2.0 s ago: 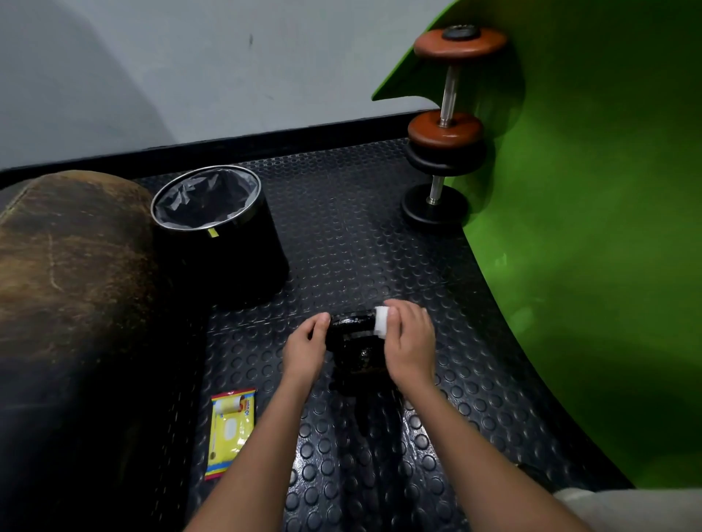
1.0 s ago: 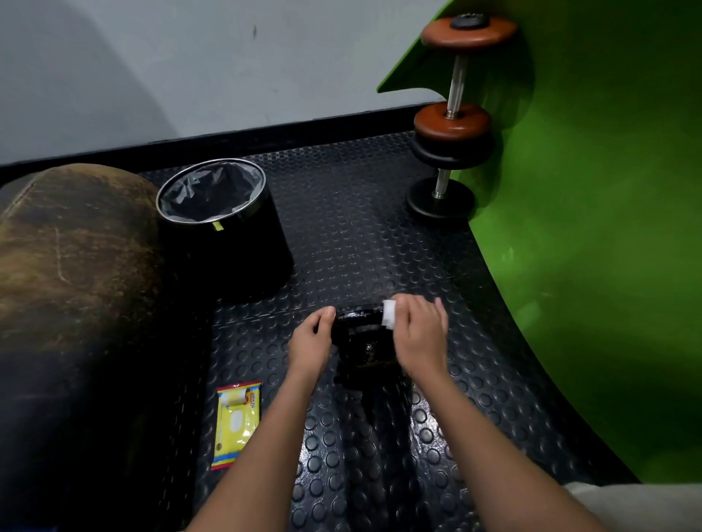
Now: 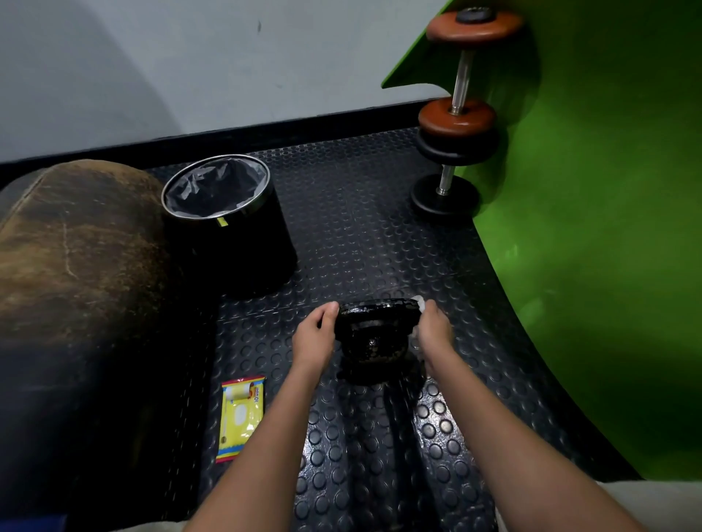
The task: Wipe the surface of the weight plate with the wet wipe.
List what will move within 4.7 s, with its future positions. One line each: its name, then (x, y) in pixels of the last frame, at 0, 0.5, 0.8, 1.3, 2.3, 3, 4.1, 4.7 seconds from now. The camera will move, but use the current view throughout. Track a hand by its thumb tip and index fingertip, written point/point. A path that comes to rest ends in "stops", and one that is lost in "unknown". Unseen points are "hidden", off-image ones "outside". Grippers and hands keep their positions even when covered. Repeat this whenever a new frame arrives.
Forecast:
white wet wipe: (420, 303) (373, 311) (410, 302) (385, 301) (405, 299) (407, 298) (411, 301) (416, 298)
black weight plate: (376, 337) (361, 336) (373, 337) (364, 337) (370, 337) stops
right hand: (429, 303)/(412, 311) (385, 302)/(376, 297) (423, 294)/(408, 296) (403, 292)/(390, 307) (421, 295)/(406, 298) (421, 292)/(409, 315) (425, 300)/(413, 297) (425, 298)/(414, 303)

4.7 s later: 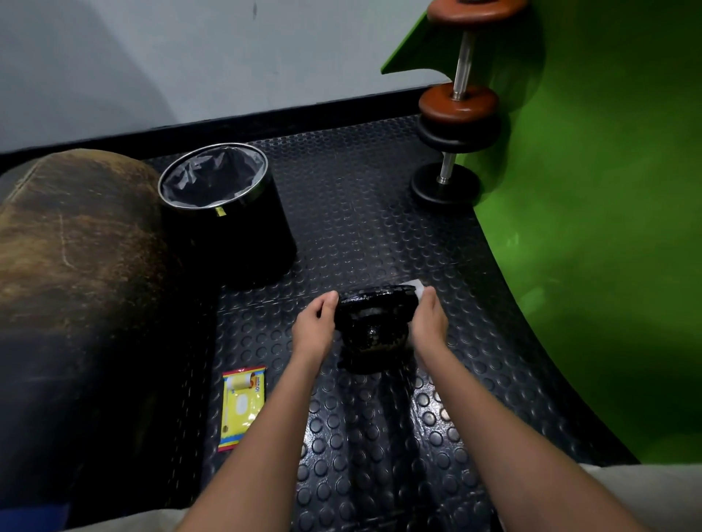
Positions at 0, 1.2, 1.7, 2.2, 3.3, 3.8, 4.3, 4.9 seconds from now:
white wet wipe: (417, 287) (403, 282) (385, 290) (353, 300) (416, 287) (365, 295) (410, 285) (398, 277)
black weight plate: (375, 326) (373, 326) (370, 327) (351, 326) (375, 326) (356, 324) (371, 324) (365, 319)
right hand: (426, 287)/(414, 293) (417, 278)/(410, 300) (399, 282)/(390, 299) (362, 295)/(355, 290) (424, 286)/(404, 290) (379, 290)/(371, 279) (423, 287)/(420, 277) (412, 277)/(408, 262)

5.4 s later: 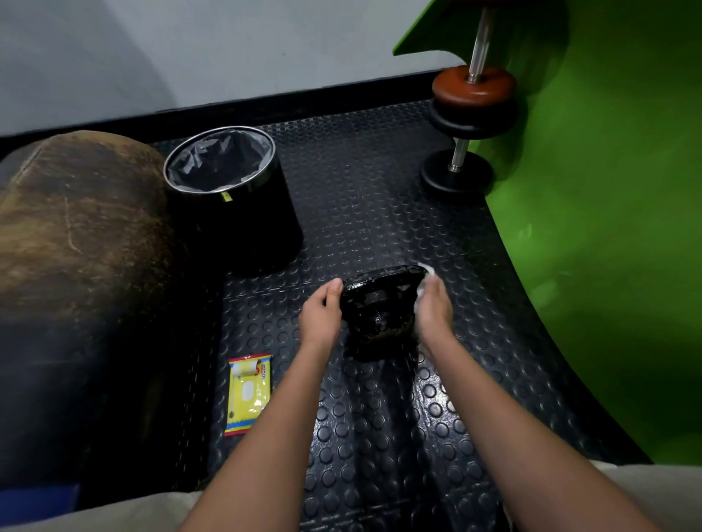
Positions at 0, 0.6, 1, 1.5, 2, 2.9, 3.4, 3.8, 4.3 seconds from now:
white wet wipe: (426, 273) (412, 276) (395, 283) (374, 288) (369, 288) (379, 290) (367, 288) (425, 278) (378, 291)
black weight plate: (380, 310) (379, 310) (375, 313) (364, 315) (361, 315) (369, 317) (356, 315) (380, 316) (370, 319)
right hand: (433, 277)/(417, 277) (429, 266)/(413, 266) (410, 271)/(398, 265) (384, 273)/(375, 274) (384, 270)/(378, 292) (391, 284)/(383, 272) (379, 281)/(373, 276) (440, 279)/(421, 292) (394, 289)/(387, 271)

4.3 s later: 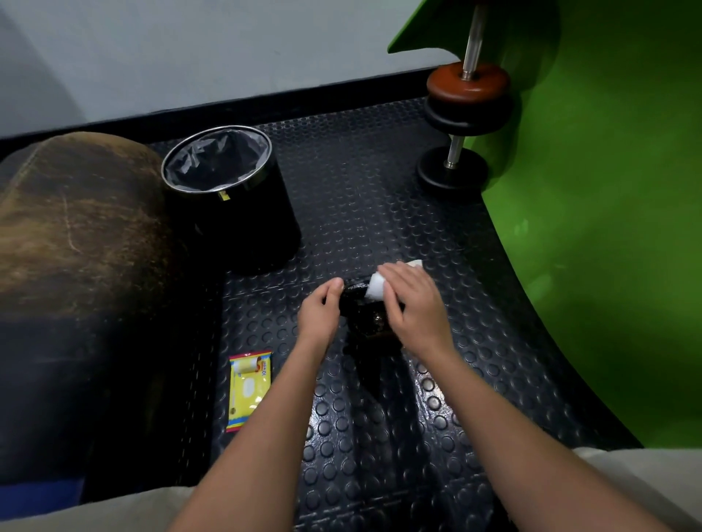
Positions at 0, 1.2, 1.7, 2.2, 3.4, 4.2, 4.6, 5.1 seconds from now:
white wet wipe: (376, 286) (363, 282) (392, 275) (385, 281) (354, 289) (366, 285) (412, 271) (417, 272)
left hand: (339, 280)/(340, 279) (337, 314)/(340, 280) (334, 314)/(341, 280) (330, 317)/(341, 281) (329, 293)/(344, 285) (327, 284)/(341, 288) stops
right hand: (391, 284)/(384, 267) (378, 274)/(372, 272) (414, 266)/(403, 280) (401, 272)/(391, 273) (368, 281)/(361, 274) (384, 274)/(376, 274) (428, 268)/(412, 267) (432, 273)/(423, 266)

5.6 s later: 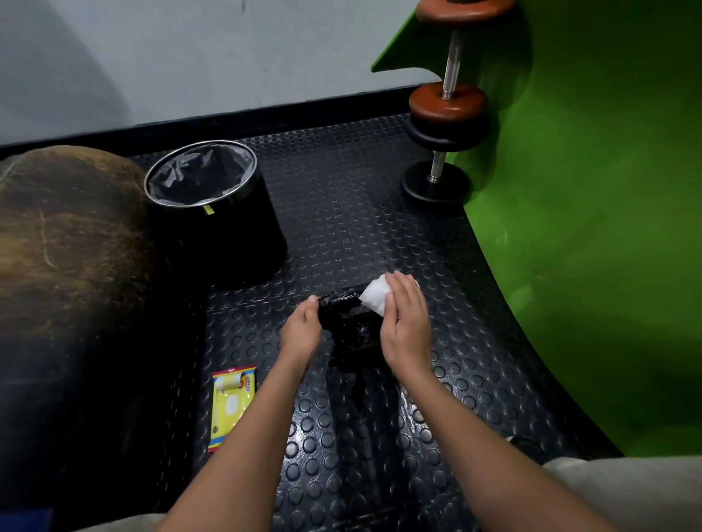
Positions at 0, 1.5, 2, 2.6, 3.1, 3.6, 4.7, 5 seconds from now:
white wet wipe: (375, 294) (354, 283) (377, 279) (380, 288) (335, 303) (392, 278) (340, 302) (384, 290)
right hand: (392, 295)/(389, 274) (373, 276)/(366, 289) (399, 274)/(393, 297) (398, 282)/(389, 296) (351, 297)/(345, 287) (411, 283)/(395, 294) (355, 297)/(351, 285) (400, 285)/(390, 278)

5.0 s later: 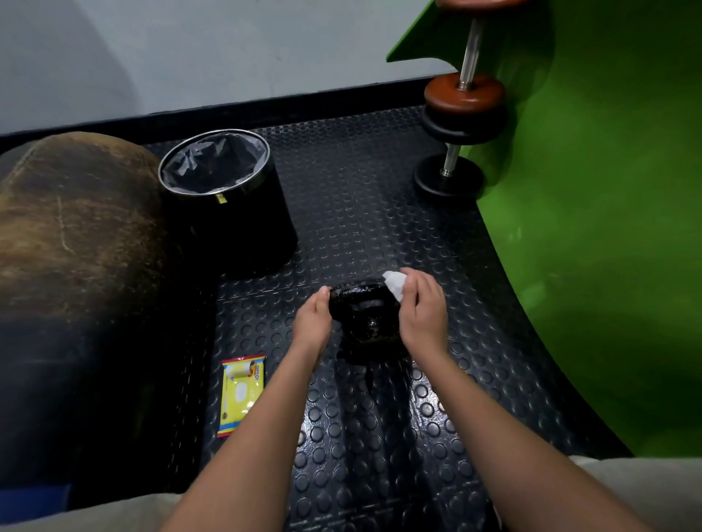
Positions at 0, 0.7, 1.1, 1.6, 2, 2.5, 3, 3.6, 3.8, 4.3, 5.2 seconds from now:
white wet wipe: (395, 283) (392, 275) (381, 286) (420, 294) (368, 277) (406, 267) (383, 282) (352, 286) (364, 289) (403, 267) (390, 268)
black weight plate: (370, 317) (364, 315) (364, 317) (374, 313) (359, 314) (371, 315) (368, 318) (350, 315) (360, 318) (370, 314) (365, 314)
right hand: (412, 278)/(402, 271) (409, 275)/(404, 266) (397, 286)/(395, 268) (426, 292)/(406, 291) (385, 272)/(377, 273) (425, 270)/(412, 289) (399, 276)/(391, 278) (368, 283)/(362, 280) (379, 289)/(374, 274) (419, 270)/(400, 277) (409, 269)/(394, 280)

